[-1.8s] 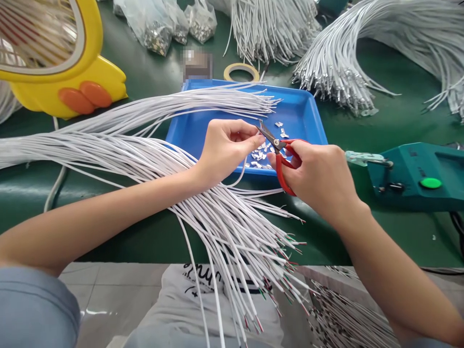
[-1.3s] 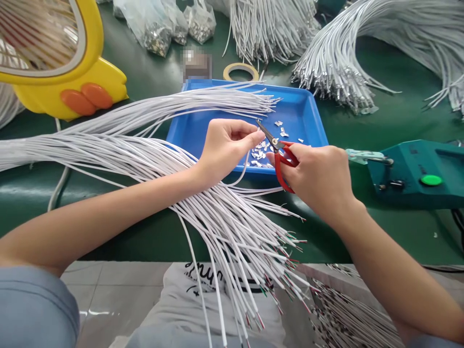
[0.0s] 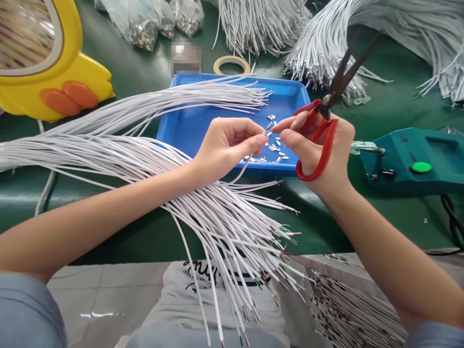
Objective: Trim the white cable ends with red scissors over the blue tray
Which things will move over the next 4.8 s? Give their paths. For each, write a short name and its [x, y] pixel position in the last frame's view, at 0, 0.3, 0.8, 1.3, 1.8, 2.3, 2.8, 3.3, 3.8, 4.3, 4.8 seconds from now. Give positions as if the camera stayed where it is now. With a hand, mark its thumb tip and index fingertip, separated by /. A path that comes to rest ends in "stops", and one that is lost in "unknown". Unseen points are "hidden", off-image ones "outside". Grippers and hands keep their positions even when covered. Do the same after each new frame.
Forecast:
red-handled scissors: [324, 108] [344, 100] [344, 110] [329, 120] [332, 107] [345, 100] [343, 103] [318, 113] [312, 117] [317, 114] [309, 116]
white cable: [244, 168] [288, 146] [326, 236] [317, 267] hidden hidden hidden hidden hidden hidden hidden
white cable: hidden hidden hidden hidden hidden [198, 85] [290, 185] [238, 162] [246, 164] stops
left hand: [277, 137]/[266, 146] [301, 138]/[293, 166] [334, 244]/[338, 245] [316, 290]/[289, 282] [235, 138]/[238, 148] [186, 94]/[190, 99] [282, 187]/[275, 191] [277, 133]/[270, 137] [271, 149]/[266, 152] [268, 154]/[265, 159] [268, 151]/[266, 154]
right hand: [282, 131]/[289, 134] [299, 118]/[304, 124] [308, 114]/[310, 121] [299, 119]/[302, 133] [300, 120]/[304, 126] [308, 115]/[312, 121] [308, 116]/[314, 120] [285, 130]/[286, 129] [273, 139]/[286, 136] [272, 139]/[287, 136] [270, 137]/[283, 137]

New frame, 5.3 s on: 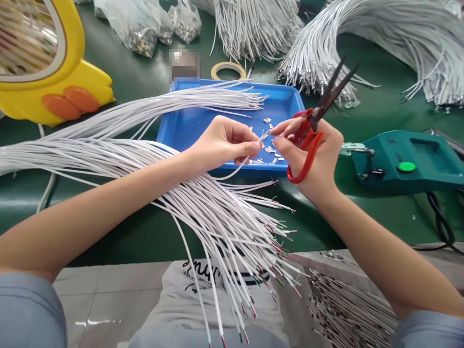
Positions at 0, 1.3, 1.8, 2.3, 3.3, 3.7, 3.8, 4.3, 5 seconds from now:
red-handled scissors: [314, 119] [307, 124] [307, 123] [283, 137] [273, 139] [314, 114] [311, 113] [289, 124] [289, 123]
white cable: [241, 165] [240, 169] [239, 168] [232, 159] [233, 162] [235, 166] [235, 166] [236, 170] [236, 171]
left hand: [275, 151]/[260, 154] [266, 156]/[262, 158] [264, 150]/[262, 154] [255, 132]/[257, 135] [265, 138]/[258, 141] [266, 145]/[261, 145] [270, 150]/[262, 148] [272, 157]/[259, 156] [278, 155]/[259, 157]
right hand: [273, 138]/[284, 139] [260, 146]/[274, 141] [266, 140]/[277, 139] [264, 150]/[277, 146] [256, 157]/[272, 153] [274, 138]/[284, 137] [271, 143]/[280, 143] [260, 148]/[270, 154] [260, 144]/[270, 153]

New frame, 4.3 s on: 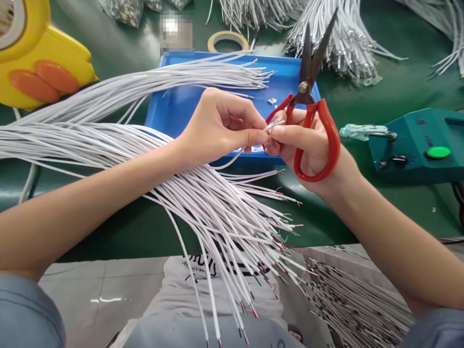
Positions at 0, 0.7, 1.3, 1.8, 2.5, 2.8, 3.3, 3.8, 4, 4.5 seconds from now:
red-handled scissors: [304, 94] [305, 92] [305, 91] [305, 92] [298, 105] [333, 89] [314, 100] [294, 108] [284, 117] [279, 123]
white cable: [236, 157] [235, 157] [235, 158] [235, 158] [232, 145] [234, 153] [237, 156] [231, 146] [231, 146] [232, 151]
left hand: [281, 139]/[264, 139] [289, 136]/[263, 140] [287, 141]/[267, 141] [280, 138]/[264, 140] [271, 104]/[257, 113] [287, 124]/[264, 131] [286, 130]/[266, 135] [264, 102]/[259, 112] [267, 102]/[261, 113] [269, 115]/[268, 121]
right hand: [265, 129]/[277, 135] [265, 123]/[278, 134] [267, 127]/[285, 136] [264, 131]/[279, 138] [268, 125]/[285, 123] [282, 116]/[293, 116] [265, 122]/[284, 129] [262, 131]/[293, 135] [261, 135]/[295, 138] [269, 141]/[294, 142]

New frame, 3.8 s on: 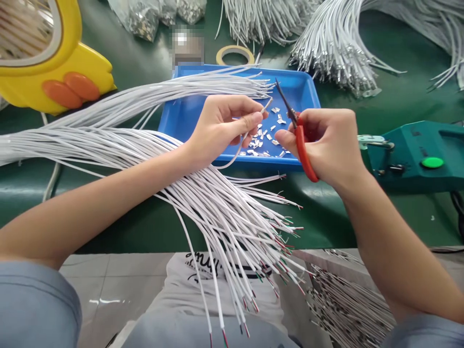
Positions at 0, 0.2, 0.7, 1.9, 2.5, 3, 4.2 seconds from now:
red-handled scissors: [295, 121] [286, 128] [282, 133] [332, 109] [331, 116] [329, 116] [332, 113]
white cable: [238, 153] [238, 153] [238, 157] [245, 163] [246, 163] [247, 166] [247, 160]
left hand: [268, 116]/[264, 123] [271, 116]/[266, 124] [272, 126]/[272, 131] [289, 150]/[269, 150] [283, 148]/[270, 151] [288, 153]/[274, 155] [291, 139]/[271, 146]
right hand: [266, 140]/[294, 144] [265, 143]/[296, 147] [272, 149]/[295, 150] [276, 138]/[293, 136] [272, 141]/[294, 140] [275, 139]/[297, 140] [277, 136]/[295, 136]

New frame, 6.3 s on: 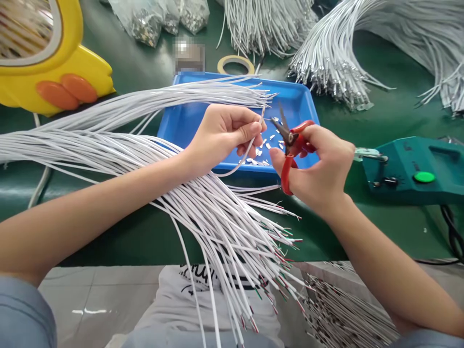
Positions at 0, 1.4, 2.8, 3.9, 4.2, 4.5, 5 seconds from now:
red-handled scissors: [290, 142] [275, 139] [334, 114] [328, 121] [338, 114] [339, 114] [330, 122]
white cable: [244, 158] [235, 163] [237, 166] [245, 172] [245, 168] [247, 170] [247, 174]
left hand: [275, 126]/[263, 136] [262, 129]/[255, 142] [271, 139]/[272, 143] [290, 168]/[275, 156] [282, 148]/[272, 155] [288, 158]/[272, 159] [290, 158]/[270, 165]
right hand: [273, 149]/[288, 148] [262, 151]/[276, 148] [294, 129]/[307, 143] [281, 151]/[304, 145] [287, 140]/[304, 143] [285, 145]/[302, 146] [277, 150]/[300, 150]

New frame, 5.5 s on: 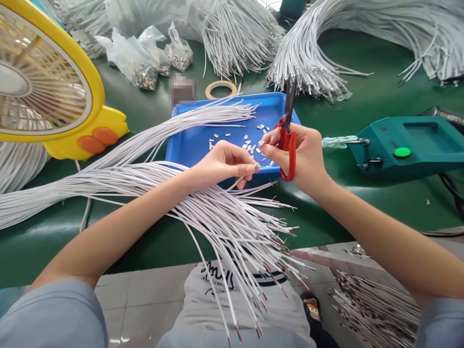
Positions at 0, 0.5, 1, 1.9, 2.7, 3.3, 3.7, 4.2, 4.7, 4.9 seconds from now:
red-handled scissors: [286, 126] [295, 114] [290, 119] [293, 114] [290, 120] [295, 125] [289, 124] [286, 122] stops
left hand: [260, 174]/[256, 175] [262, 177]/[255, 171] [259, 170]/[255, 163] [257, 156]/[255, 159] [257, 157]/[257, 160] [263, 167]/[260, 166] [262, 166]/[258, 172] [260, 162]/[258, 169] [261, 159]/[257, 166] [259, 158]/[257, 166]
right hand: [257, 148]/[273, 149] [263, 132]/[276, 135] [258, 146]/[268, 149] [261, 142]/[271, 138] [256, 147]/[268, 146] [255, 156]/[271, 151] [253, 157]/[271, 151] [254, 155]/[270, 151] stops

